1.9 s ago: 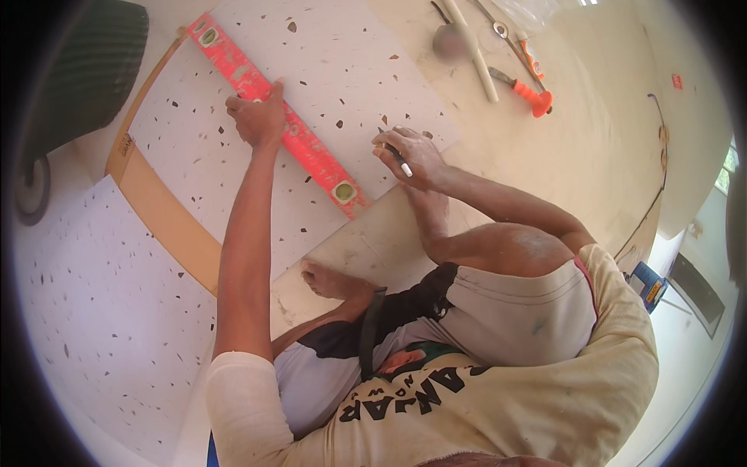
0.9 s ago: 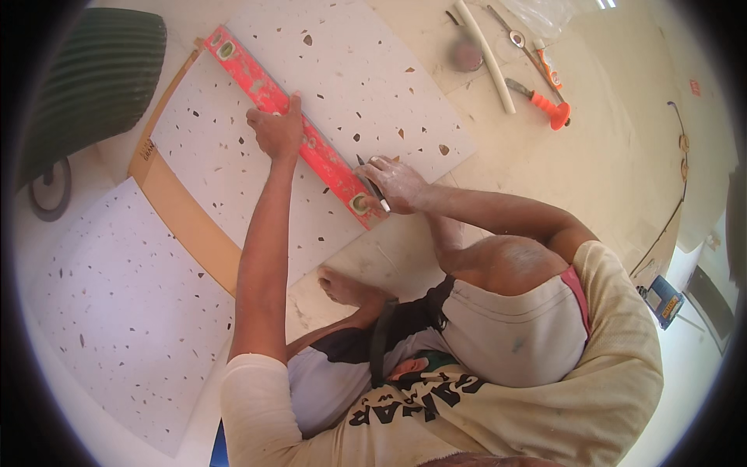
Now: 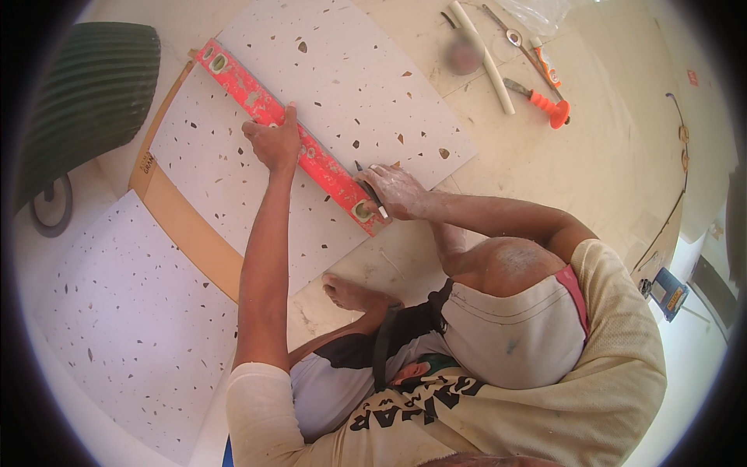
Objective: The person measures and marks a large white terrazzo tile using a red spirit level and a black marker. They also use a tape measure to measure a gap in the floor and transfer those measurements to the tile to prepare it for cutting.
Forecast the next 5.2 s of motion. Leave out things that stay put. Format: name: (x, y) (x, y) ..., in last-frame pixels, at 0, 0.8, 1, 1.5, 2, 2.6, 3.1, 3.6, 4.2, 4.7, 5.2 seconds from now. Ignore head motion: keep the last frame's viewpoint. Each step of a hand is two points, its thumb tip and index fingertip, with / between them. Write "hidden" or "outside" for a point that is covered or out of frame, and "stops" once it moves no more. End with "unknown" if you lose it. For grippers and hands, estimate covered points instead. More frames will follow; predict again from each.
right hand: (362, 212)/(359, 179) (362, 210)/(358, 179) (367, 208)/(359, 179) (373, 204)/(360, 183) stops

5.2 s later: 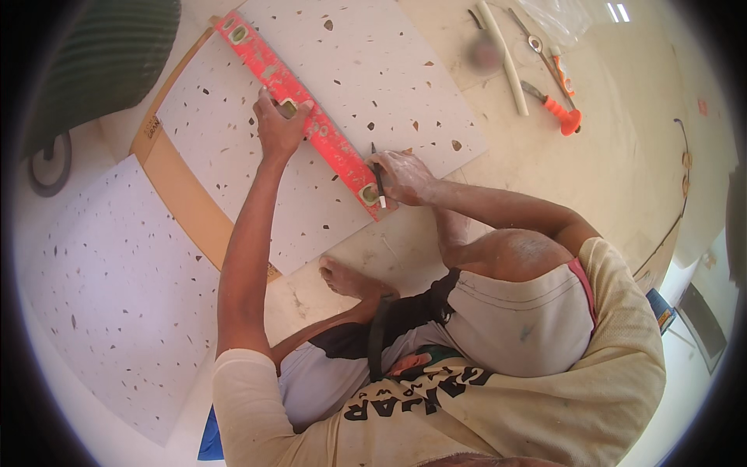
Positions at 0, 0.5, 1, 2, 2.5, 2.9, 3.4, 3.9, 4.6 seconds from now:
black marker with white end: (378, 176) (379, 176) (379, 176) (379, 176) (379, 176) (377, 176) (377, 177) (380, 168) outside
left hand: (309, 102)/(261, 89) (310, 106)/(264, 88) (311, 106)/(264, 87) (311, 107)/(264, 86) (312, 109)/(264, 87) (314, 110)/(263, 88) (313, 109)/(263, 85) (317, 115)/(266, 85) (322, 121)/(269, 85)
right hand: (377, 186)/(370, 163) (378, 186)/(371, 162) (384, 187)/(371, 162) (379, 185)/(372, 163) (380, 184)/(372, 163) (381, 188)/(371, 164) (378, 186)/(373, 164) (378, 173)/(370, 152) outside

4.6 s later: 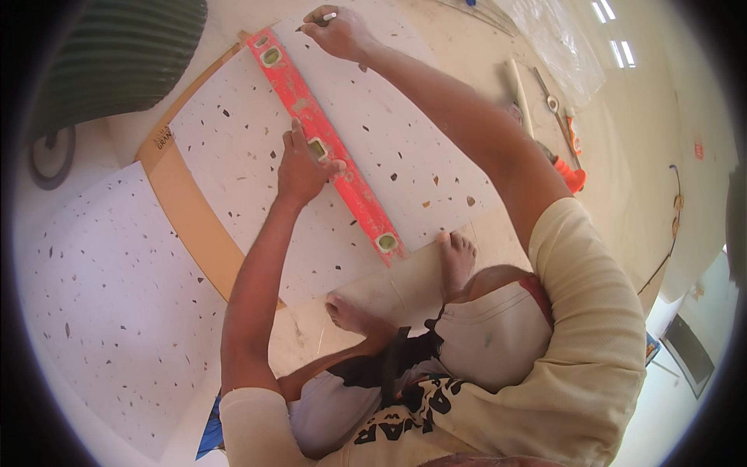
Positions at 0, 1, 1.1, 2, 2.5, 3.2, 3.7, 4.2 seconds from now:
black marker with white end: (317, 22) (284, 23) (283, 23) (341, 111) (401, 212) (426, 243) (420, 238) (411, 222)
right hand: (303, 28)/(306, 25) (277, 29)/(280, 26) (276, 30)/(279, 27) (336, 116)/(336, 110) (399, 219)/(394, 210) (425, 249)/(420, 244) (417, 247)/(419, 244) (409, 232)/(412, 232)

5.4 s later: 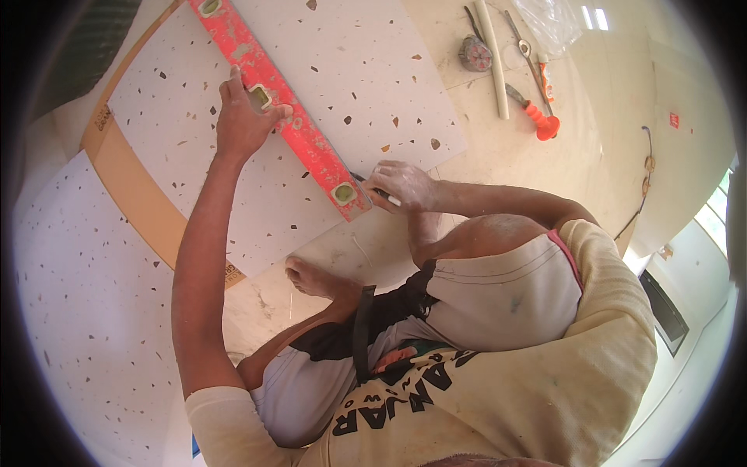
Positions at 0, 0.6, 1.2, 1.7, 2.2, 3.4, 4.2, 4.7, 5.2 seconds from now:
black marker with white end: (376, 189) (315, 86) (326, 100) (271, 25) (282, 39) (278, 38) (286, 12) (286, 3) outside
left hand: (292, 106)/(234, 69) (294, 109)/(233, 68) (295, 109)/(233, 69) (295, 113)/(233, 72) (297, 113)/(233, 71) (293, 112)/(234, 72) (282, 72)/(228, 73) (275, 69)/(224, 70) (274, 68)/(223, 68)
right hand: (372, 196)/(370, 189) (308, 96)/(311, 94) (318, 108)/(325, 108) (263, 34)/(266, 33) (275, 46)/(283, 46) (268, 44)/(273, 41) (275, 16)/(278, 15) (277, 8)/(279, 6) outside

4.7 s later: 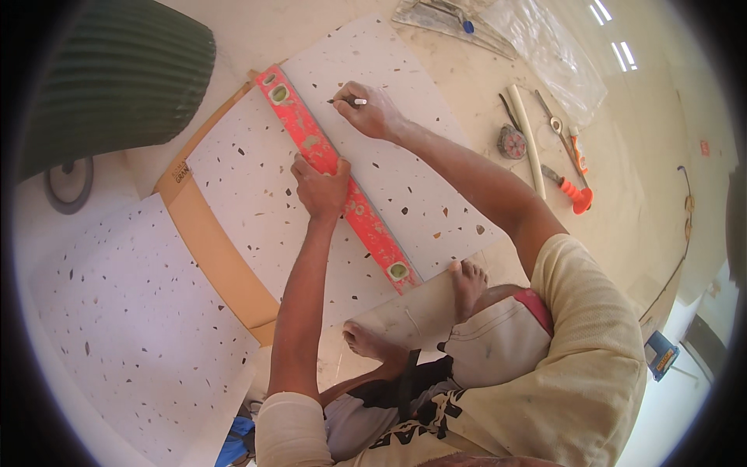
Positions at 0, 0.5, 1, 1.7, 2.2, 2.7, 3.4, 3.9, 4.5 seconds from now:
black marker with white end: (348, 100) (341, 92) (341, 89) (330, 81) (325, 80) (328, 80) (326, 77) stops
right hand: (340, 105)/(342, 102) (332, 95)/(332, 93) (331, 92)/(333, 89) (320, 84)/(322, 81) (314, 84)/(316, 81) (316, 83)/(321, 80) (314, 80)/(318, 78) stops

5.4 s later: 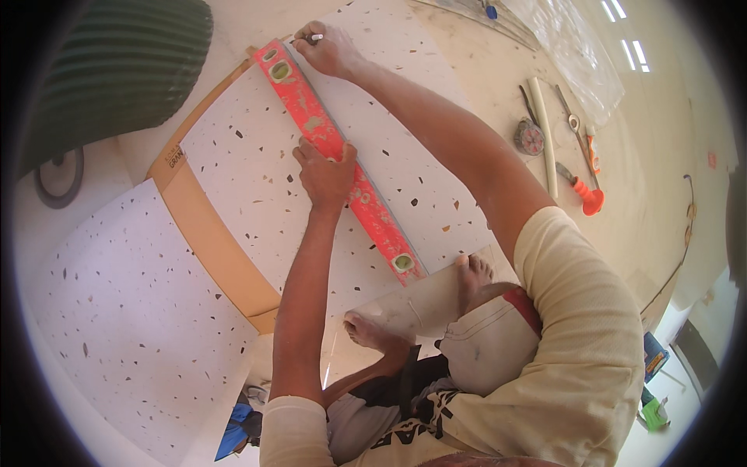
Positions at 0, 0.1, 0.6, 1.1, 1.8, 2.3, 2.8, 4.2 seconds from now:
red spirit level: (343, 162) (342, 162) (342, 161) (341, 162) (344, 166) (307, 176) (220, 263) (224, 287)
black marker with white end: (306, 39) (304, 36) (300, 35) (299, 34) (329, 57) (448, 74) (528, 108) hidden
round tape measure with strap: (530, 138) (530, 138) (530, 138) (530, 138) (530, 138) (530, 138) (526, 138) (638, 223)
left hand: (348, 145)/(300, 140) (349, 145)/(300, 140) (349, 145)/(302, 139) (348, 145)/(300, 140) (349, 145)/(302, 139) (309, 149)/(270, 146) (227, 240)/(196, 237) (328, 382)/(313, 374)
right hand: (297, 42)/(302, 38) (294, 41)/(299, 36) (291, 40)/(293, 36) (289, 40)/(294, 36) (319, 61)/(321, 60) (437, 73)/(431, 71) (521, 128)/(531, 102) (621, 219)/(626, 184)

